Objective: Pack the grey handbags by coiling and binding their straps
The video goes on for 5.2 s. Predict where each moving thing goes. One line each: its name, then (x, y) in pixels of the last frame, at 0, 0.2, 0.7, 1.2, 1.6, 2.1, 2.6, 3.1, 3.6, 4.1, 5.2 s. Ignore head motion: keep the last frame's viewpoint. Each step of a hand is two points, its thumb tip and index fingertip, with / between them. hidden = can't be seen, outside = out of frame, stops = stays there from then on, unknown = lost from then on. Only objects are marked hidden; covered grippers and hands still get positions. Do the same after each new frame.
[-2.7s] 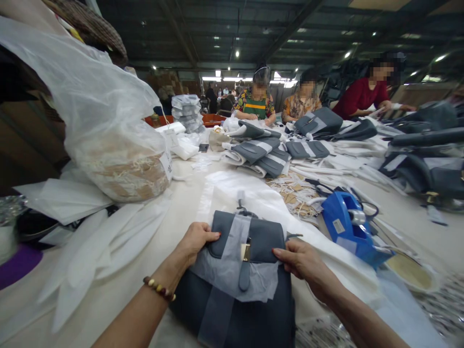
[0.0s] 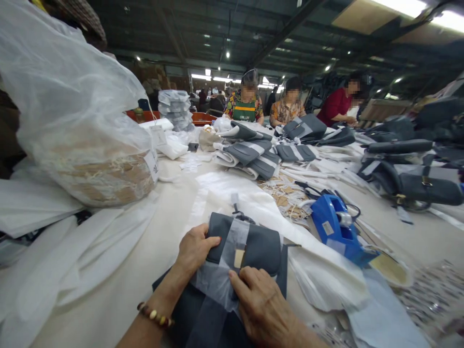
grey handbag with gold clasp: (228, 280) (231, 279) (227, 275) (222, 275) (222, 279) (223, 277) (223, 277) (227, 273) (216, 275) (229, 262) (224, 274)
left hand: (219, 239)/(210, 242) (220, 237)/(214, 236) (216, 232)/(200, 233) (213, 223)/(201, 227) (214, 225)/(201, 228) (213, 225)/(201, 228) (213, 225)/(202, 227) (213, 227)/(202, 226) (213, 226)/(203, 226) stops
right hand: (247, 298)/(227, 277) (265, 264)/(258, 256) (262, 257)/(274, 268) (253, 265)/(261, 280) (253, 293)/(239, 275) (230, 308)/(235, 328) (198, 286)/(207, 279) (189, 259)/(186, 263) (242, 269)/(223, 252) (252, 224)/(249, 230) (233, 267)/(222, 243)

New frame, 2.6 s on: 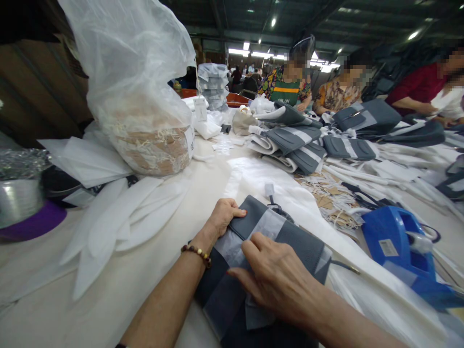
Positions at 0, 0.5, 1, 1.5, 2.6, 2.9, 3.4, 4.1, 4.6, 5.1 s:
grey handbag with gold clasp: (260, 271) (262, 267) (253, 267) (264, 256) (258, 267) (263, 279) (272, 310) (272, 304) (279, 311) (279, 306)
left hand: (249, 213)/(237, 212) (249, 215)/(237, 211) (250, 215)/(238, 212) (251, 214)/(237, 212) (252, 212)/(240, 210) (261, 278)/(271, 248) (268, 345)/(283, 307) outside outside outside
right hand: (235, 273)/(244, 268) (223, 242)/(219, 244) (286, 271)/(265, 246) (294, 221)/(288, 227) (269, 262)/(258, 234) (317, 279)/(306, 256) (331, 345)/(314, 316) outside outside outside

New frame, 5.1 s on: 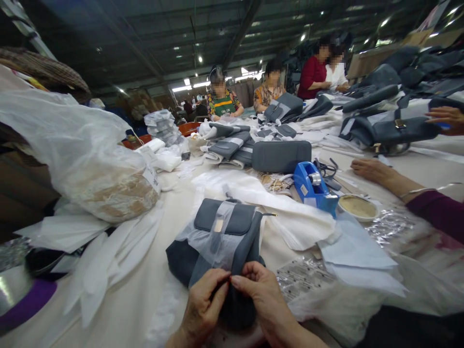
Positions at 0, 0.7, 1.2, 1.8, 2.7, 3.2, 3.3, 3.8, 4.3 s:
grey handbag with gold clasp: (218, 249) (218, 242) (222, 243) (219, 245) (211, 240) (210, 257) (210, 257) (206, 244) (204, 269)
left hand: (222, 284)/(231, 279) (233, 292)/(244, 272) (251, 281)/(253, 262) (237, 286)/(228, 264) (244, 289)/(199, 285) (191, 290)/(193, 275) (184, 293)/(184, 278) (176, 265)/(182, 259) (154, 277)/(151, 269)
right hand: (232, 277)/(241, 278) (240, 285)/(238, 279) (263, 272)/(252, 263) (250, 265)/(250, 260) (198, 263)/(212, 263) (177, 312)/(162, 318) (236, 259)/(229, 251) (250, 234)/(253, 229) (231, 233)/(236, 220)

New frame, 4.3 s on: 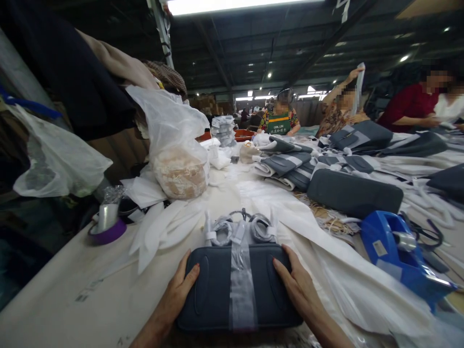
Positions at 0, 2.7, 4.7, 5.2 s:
grey handbag with gold clasp: (239, 280) (251, 239) (241, 275) (240, 247)
brown hang tag with string: hidden (346, 214) (319, 285) hidden
left hand: (198, 263)/(193, 252) (249, 233)/(252, 227) (261, 226)/(261, 231) (244, 209)/(243, 209)
right hand: (277, 258)/(281, 245) (365, 182)/(365, 188) (301, 221)/(302, 230) (255, 198)/(253, 199)

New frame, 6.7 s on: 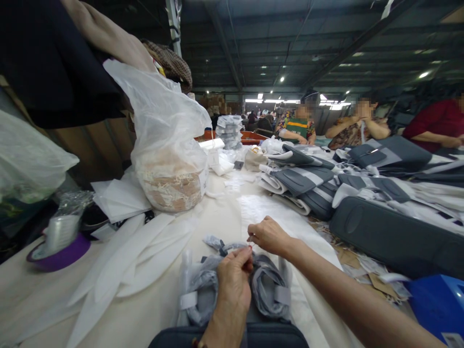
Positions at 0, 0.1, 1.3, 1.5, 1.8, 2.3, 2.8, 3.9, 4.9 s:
grey handbag with gold clasp: (232, 314) (232, 315) outside outside outside outside outside outside outside
brown hang tag with string: hidden hidden (244, 277) (255, 266) (250, 268) (237, 276) (240, 270) hidden hidden
left hand: (251, 249)/(247, 253) (250, 248)/(246, 253) (240, 267)/(232, 261) (235, 271)/(228, 262) (240, 288)/(230, 261) (261, 313)/(250, 264) (233, 277)/(240, 278) (158, 258)/(161, 247) outside
right hand: (248, 240)/(250, 239) (248, 240)/(250, 239) (243, 256)/(246, 251) (247, 250)/(250, 248) (248, 246)/(249, 252) (243, 263)/(241, 253) (244, 270)/(240, 258) (265, 240)/(271, 236) outside

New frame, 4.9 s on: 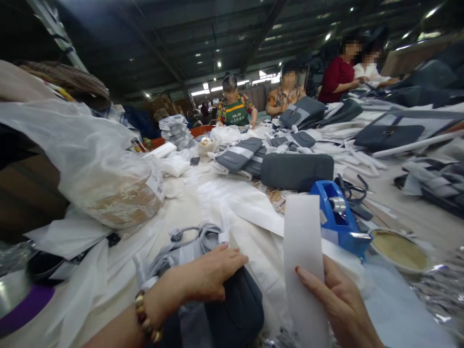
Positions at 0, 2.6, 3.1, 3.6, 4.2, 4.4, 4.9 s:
grey handbag with gold clasp: (207, 295) (164, 321) (148, 324) (122, 333) (113, 310) (109, 309) (96, 308)
white foam strip: (304, 266) (287, 309) stops
right hand: (300, 267)/(291, 252) outside/(191, 346) outside outside outside outside/(83, 346) (105, 292)/(100, 299)

